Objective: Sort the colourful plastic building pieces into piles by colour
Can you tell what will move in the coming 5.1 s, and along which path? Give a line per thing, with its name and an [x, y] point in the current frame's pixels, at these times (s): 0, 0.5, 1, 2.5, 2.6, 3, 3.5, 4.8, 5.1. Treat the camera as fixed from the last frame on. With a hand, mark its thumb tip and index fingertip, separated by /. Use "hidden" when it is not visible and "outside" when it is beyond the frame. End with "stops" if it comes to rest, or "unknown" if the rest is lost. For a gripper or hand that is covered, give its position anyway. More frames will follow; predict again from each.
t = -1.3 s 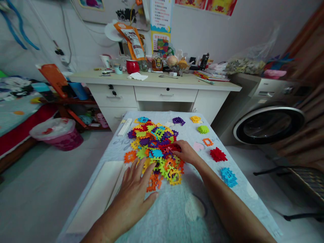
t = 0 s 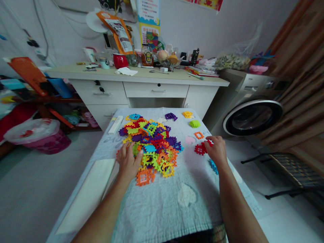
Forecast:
orange open-frame piece: [172, 155] [172, 154] [187, 138] hidden [198, 134] stops
small orange toothed piece: hidden hidden hidden [171, 155] [171, 155] [171, 155] [171, 155] [171, 155] [198, 134]
right hand: [205, 141]/[204, 139] [176, 153]/[174, 151] [192, 139]/[191, 137] unknown

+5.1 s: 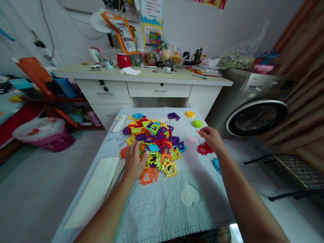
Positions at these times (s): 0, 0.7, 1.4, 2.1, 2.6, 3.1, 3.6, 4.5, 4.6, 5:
lime green frame piece: [175, 155] [174, 149] [196, 125] [197, 123] stops
orange lattice piece: hidden hidden hidden hidden hidden hidden hidden [170, 144] [171, 143] [187, 131]
left hand: [146, 151]/[142, 142] [149, 153]/[143, 142] [149, 153]/[143, 142] [148, 153]/[143, 142] [148, 153]/[143, 142] [148, 153]/[143, 142] [150, 155]/[142, 141] [172, 183]/[163, 149] [172, 183]/[166, 151] [169, 168]/[163, 148]
right hand: [201, 133]/[200, 133] [175, 150]/[176, 151] [198, 125]/[198, 125] [203, 124]/[201, 122] [195, 128]/[201, 120] [195, 127]/[200, 119] [171, 141]/[172, 141] [170, 144]/[174, 144] [172, 141]/[176, 142] [189, 129]/[189, 129]

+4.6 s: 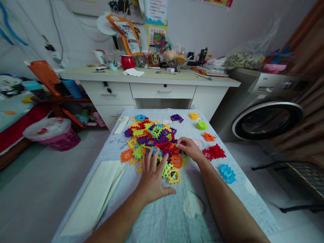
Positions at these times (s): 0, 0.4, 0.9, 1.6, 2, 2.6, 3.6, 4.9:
orange lattice piece: [173, 148] [191, 135] [209, 136] [201, 137] stops
red toothed square piece: hidden [171, 149] [171, 149] [171, 149] [171, 149] [171, 149] [171, 146] [211, 153]
left hand: [174, 191]/[168, 155] [171, 174]/[165, 152] [168, 171]/[164, 153] [160, 162]/[156, 148] [154, 156]/[149, 145] [150, 155]/[146, 145] stops
right hand: [175, 145]/[179, 147] [192, 133]/[193, 132] [214, 136]/[212, 135] [206, 138]/[202, 137] [203, 141]/[199, 140] [206, 141]/[205, 139] [173, 149]/[174, 146] [213, 149]/[211, 150]

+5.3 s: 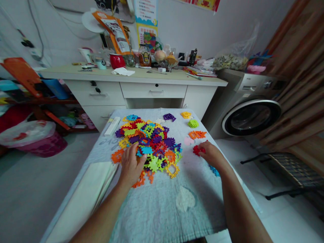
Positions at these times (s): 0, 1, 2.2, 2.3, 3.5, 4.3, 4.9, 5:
orange solid square piece: [170, 156] [170, 156] [171, 155] [171, 155] [194, 134] [197, 134] hidden hidden
orange square frame piece: hidden hidden hidden hidden [170, 156] [169, 153] [190, 132] [194, 130]
right hand: [201, 152]/[198, 151] [193, 154]/[191, 148] [173, 160]/[171, 154] [174, 159]/[172, 155] [197, 131]/[195, 132] [172, 159]/[167, 150] [192, 131]/[194, 132] [196, 129]/[198, 129]

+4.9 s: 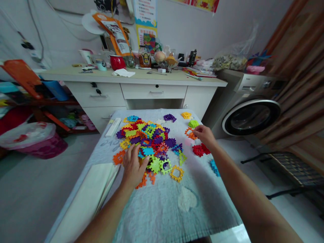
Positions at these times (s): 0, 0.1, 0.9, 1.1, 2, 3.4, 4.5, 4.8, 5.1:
orange square frame piece: [190, 133] [195, 130] [198, 134] stops
purple toothed piece: [177, 148] [177, 148] [177, 148] [176, 147] [175, 150] [166, 117] stops
left hand: [147, 157]/[141, 145] [147, 157]/[141, 145] [146, 157]/[140, 145] [146, 157]/[140, 145] [147, 157]/[141, 146] [146, 157]/[140, 145] [146, 156]/[139, 144] [146, 156]/[139, 144] [145, 154]/[133, 143]
right hand: [193, 132]/[194, 132] [197, 130]/[199, 130] [185, 142]/[183, 142] [177, 149]/[176, 144] [179, 154]/[175, 148] [170, 120]/[170, 118] [173, 142]/[172, 142] [175, 142]/[172, 143] [176, 138]/[175, 138]

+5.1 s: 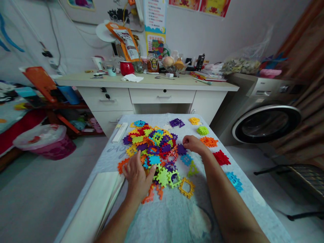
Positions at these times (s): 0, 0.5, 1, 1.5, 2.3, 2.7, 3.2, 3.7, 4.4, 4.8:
purple solid square piece: [181, 148] [183, 139] [180, 130] [177, 124] stops
orange triangular piece: hidden [178, 147] [178, 147] [178, 147] [179, 145] [197, 138] [206, 142] [210, 142] stops
purple square frame piece: hidden [179, 151] [179, 151] [179, 151] [179, 151] [179, 151] [179, 151] [179, 151] [180, 147] [179, 125]
left hand: [153, 164]/[140, 151] [153, 165]/[143, 151] [156, 168]/[150, 153] stops
right hand: [185, 146]/[184, 146] [185, 137]/[183, 135] [182, 130]/[184, 129] [181, 127]/[183, 125] [184, 145]/[182, 146] [203, 138]/[200, 137] [210, 141]/[207, 139] [190, 151]/[188, 148] [184, 146]/[184, 145] [183, 129]/[184, 129]

